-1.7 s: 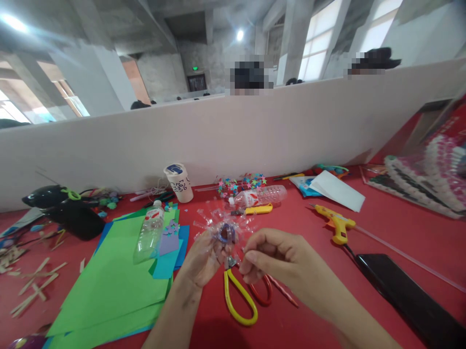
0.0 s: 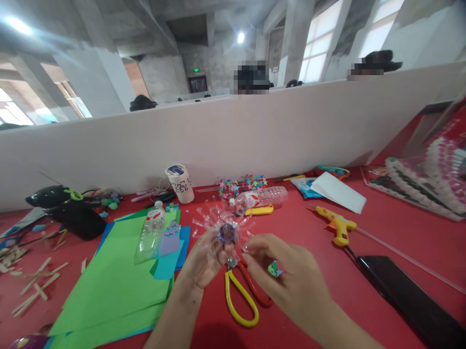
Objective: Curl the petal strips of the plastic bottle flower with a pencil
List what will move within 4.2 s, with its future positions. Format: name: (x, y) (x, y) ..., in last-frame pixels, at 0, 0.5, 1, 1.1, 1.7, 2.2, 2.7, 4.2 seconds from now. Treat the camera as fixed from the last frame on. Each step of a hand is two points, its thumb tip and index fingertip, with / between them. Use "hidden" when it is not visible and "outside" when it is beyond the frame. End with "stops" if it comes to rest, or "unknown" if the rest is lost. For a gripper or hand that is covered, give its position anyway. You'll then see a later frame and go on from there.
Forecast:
right hand: (247, 255)/(244, 257) (247, 255)/(253, 259) (247, 256)/(253, 262) (246, 256)/(254, 261) (249, 256)/(253, 263) (256, 256)/(256, 252) (250, 260)/(248, 264) (246, 245)/(241, 239)

